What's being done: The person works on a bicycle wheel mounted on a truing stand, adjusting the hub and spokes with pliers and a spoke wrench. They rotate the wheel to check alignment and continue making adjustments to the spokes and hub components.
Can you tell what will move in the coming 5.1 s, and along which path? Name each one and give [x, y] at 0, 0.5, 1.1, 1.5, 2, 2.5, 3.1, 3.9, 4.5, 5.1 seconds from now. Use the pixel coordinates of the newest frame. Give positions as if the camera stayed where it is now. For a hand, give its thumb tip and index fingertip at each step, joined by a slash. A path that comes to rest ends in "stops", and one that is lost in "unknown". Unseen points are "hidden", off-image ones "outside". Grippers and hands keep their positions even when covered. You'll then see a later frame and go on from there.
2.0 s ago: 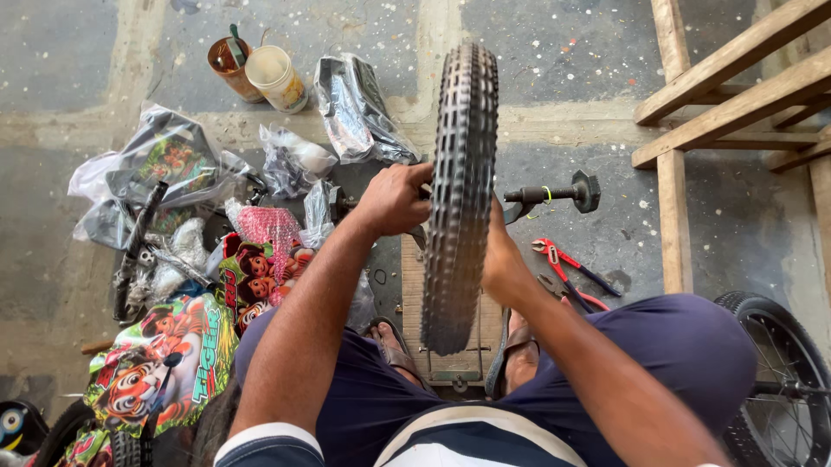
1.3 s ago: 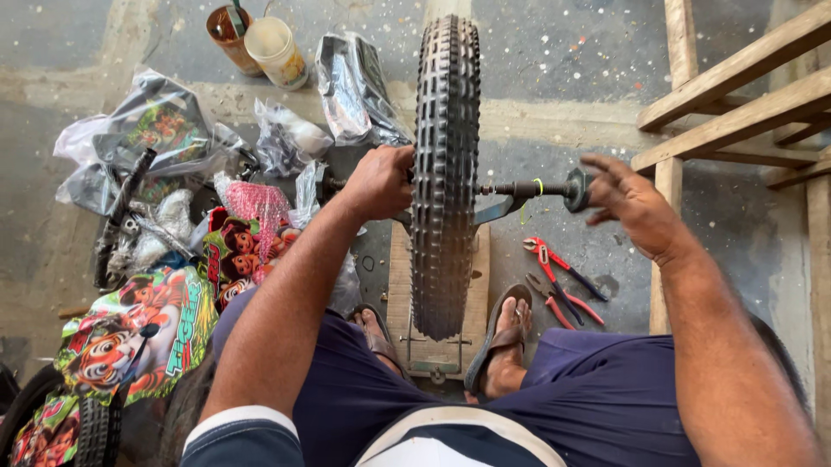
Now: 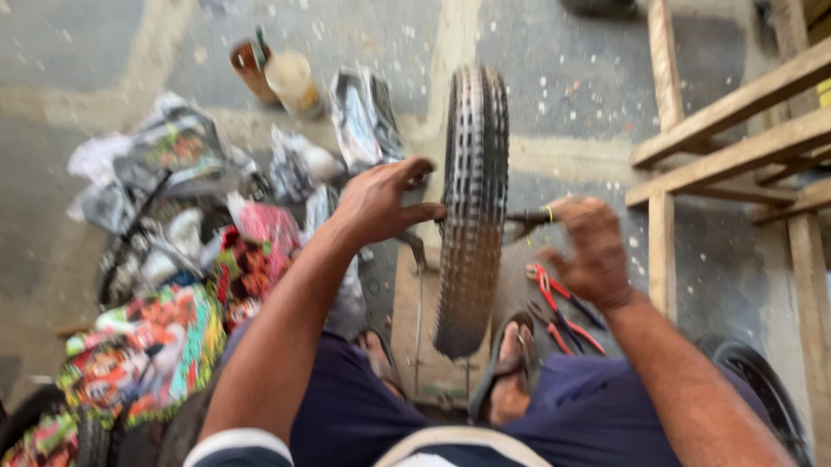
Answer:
black truing stand screw knob: [573, 205] [569, 197] [587, 201] [577, 211] [576, 189] [599, 201] [588, 183] [585, 194] [596, 184] [589, 183]
left hand: [440, 213]/[425, 171] [399, 190]/[379, 183] [398, 185]/[381, 176] [397, 185]/[381, 177] [396, 186]/[378, 175] [401, 183]/[383, 174] stops
right hand: [540, 252]/[558, 211] [537, 193]/[563, 187] [557, 188]/[581, 172] [535, 203]/[565, 185] [547, 186]/[575, 190] [568, 182]/[591, 173] [555, 172]/[580, 176] [562, 174]/[583, 178] stops

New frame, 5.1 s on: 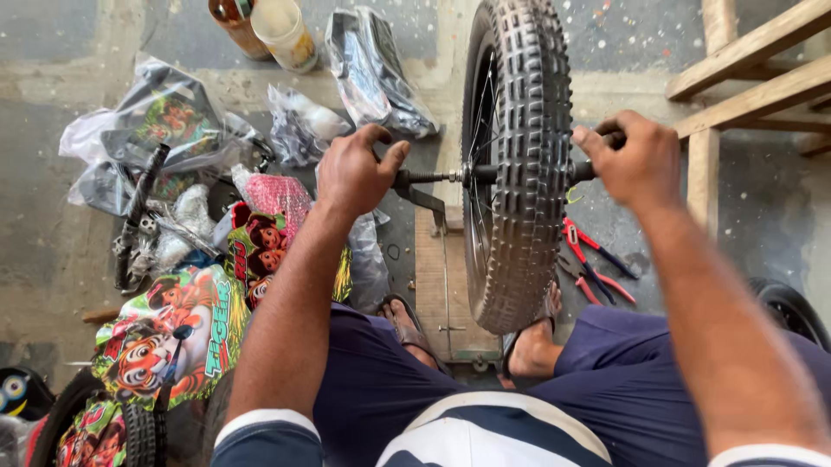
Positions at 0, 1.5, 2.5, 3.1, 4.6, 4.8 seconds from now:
bicycle wheel with black knobby tire: [517, 166] [517, 166] [499, 176] [500, 169] stops
left hand: [406, 146]/[386, 141] [445, 201]/[436, 165] [451, 208]/[433, 163] [455, 212]/[430, 179] [450, 174]/[442, 157] [450, 186]/[447, 149]
right hand: [586, 134]/[607, 134] [539, 164]/[542, 157] [518, 179]/[531, 133] [536, 173]/[544, 152] [533, 165]/[549, 161] [540, 165]/[552, 163]

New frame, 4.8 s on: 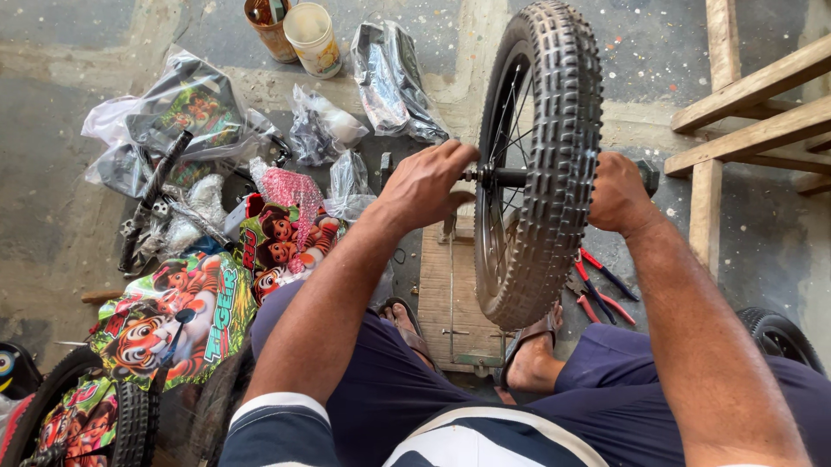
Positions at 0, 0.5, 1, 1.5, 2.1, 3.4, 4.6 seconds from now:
bicycle wheel with black knobby tire: [539, 169] [542, 166] [543, 169] [535, 172] [533, 171] [521, 162] [517, 158]
left hand: [472, 197]/[473, 162] [477, 186]/[469, 172] [474, 185]/[473, 172] [480, 185]/[474, 165] [517, 168]/[529, 129] [532, 323]/[521, 289] [517, 313]/[499, 279]
right hand: [559, 185]/[570, 185] [563, 185]/[578, 185] [567, 186]/[576, 180] [551, 181]/[575, 182] [552, 177]/[557, 165] [544, 178]/[547, 165] [544, 173]/[548, 164]

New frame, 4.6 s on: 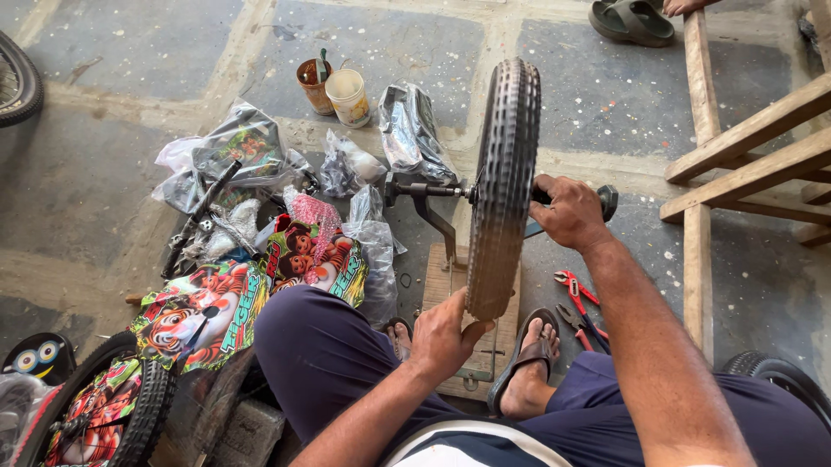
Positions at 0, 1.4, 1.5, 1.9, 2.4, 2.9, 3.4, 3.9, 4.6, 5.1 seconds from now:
left hand: [492, 323]/[476, 290] [469, 232]/[471, 215] [476, 223]/[476, 204] [528, 179]/[497, 160] [502, 180]/[486, 189] [507, 202]/[479, 179] [423, 103]/[453, 128] [504, 156]/[491, 163] [512, 185]/[490, 182] [464, 135]/[469, 144]
right hand: [526, 204]/[531, 197] [459, 321]/[493, 265] [459, 319]/[493, 267] [462, 318]/[487, 277] [460, 323]/[486, 281] [460, 321]/[483, 282] [461, 321]/[483, 286] stops

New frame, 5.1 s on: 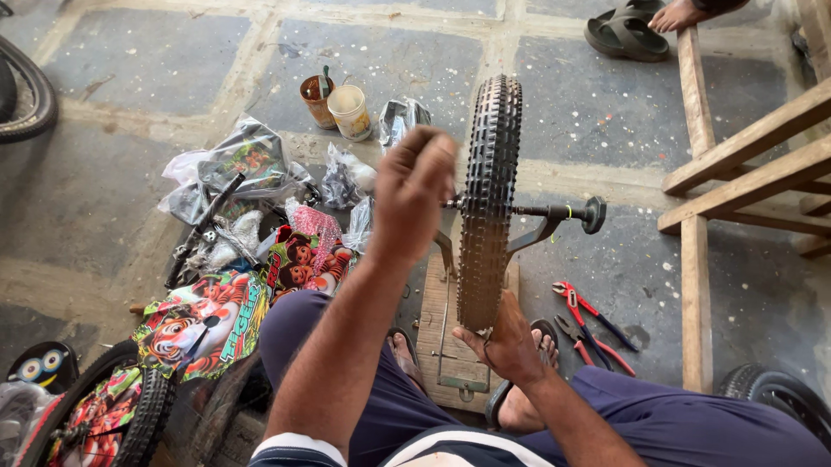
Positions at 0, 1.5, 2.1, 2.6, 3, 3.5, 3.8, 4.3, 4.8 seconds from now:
bicycle wheel with black knobby tire: [490, 204] [493, 210] [482, 216] [474, 217] [479, 208] [493, 210] [494, 212] [505, 216] [509, 212]
left hand: [454, 150]/[459, 159] [476, 350]/[460, 305] [480, 343]/[462, 295] [482, 346]/[465, 300] [480, 298]/[455, 227] [441, 286]/[440, 274] [449, 237]/[448, 206] [458, 236]/[457, 215] [458, 242]/[456, 216]
right hand: [455, 333]/[473, 303] [505, 343]/[498, 301] [501, 311]/[504, 291] [512, 224]/[513, 209] [521, 235]/[521, 214] [519, 227]/[518, 213] [512, 231]/[519, 219] [518, 248]/[523, 230] [523, 244]/[525, 234]

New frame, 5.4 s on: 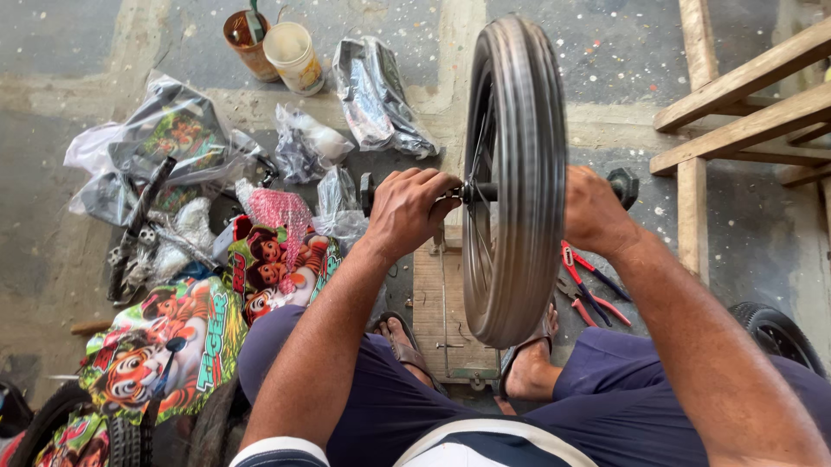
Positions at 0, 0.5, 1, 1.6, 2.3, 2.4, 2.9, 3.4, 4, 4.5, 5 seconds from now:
bicycle wheel with black knobby tire: [514, 183] [512, 179] [506, 177] [477, 183] [501, 197] [503, 202] [517, 188] stops
red tongue-and-groove pliers: [582, 266] [582, 266] [582, 266] [582, 266] [582, 266] [582, 266] [809, 316] [804, 250] [366, 252] [447, 247] [458, 240]
red-handled combination pliers: [588, 305] [588, 305] [588, 305] [588, 305] hidden hidden hidden hidden [645, 304] [678, 293] [613, 299]
left hand: [460, 202]/[455, 186] [461, 192]/[457, 153] [443, 269]/[463, 256] [517, 358]/[496, 334] [529, 358]/[514, 332] [528, 358]/[515, 330] [507, 372]/[492, 357] [768, 426]/[731, 267] [423, 332]/[445, 272] [458, 292]/[457, 273] [464, 277]/[463, 261]
right hand: [532, 200]/[544, 197] [523, 200]/[545, 185] [535, 196]/[542, 180] [660, 256]/[667, 236] [542, 317]/[550, 301] [536, 317]/[537, 302] [520, 318]/[501, 308] [662, 335]/[631, 322] [638, 330]/[628, 322] [663, 298]/[646, 295] [599, 310]/[585, 317]

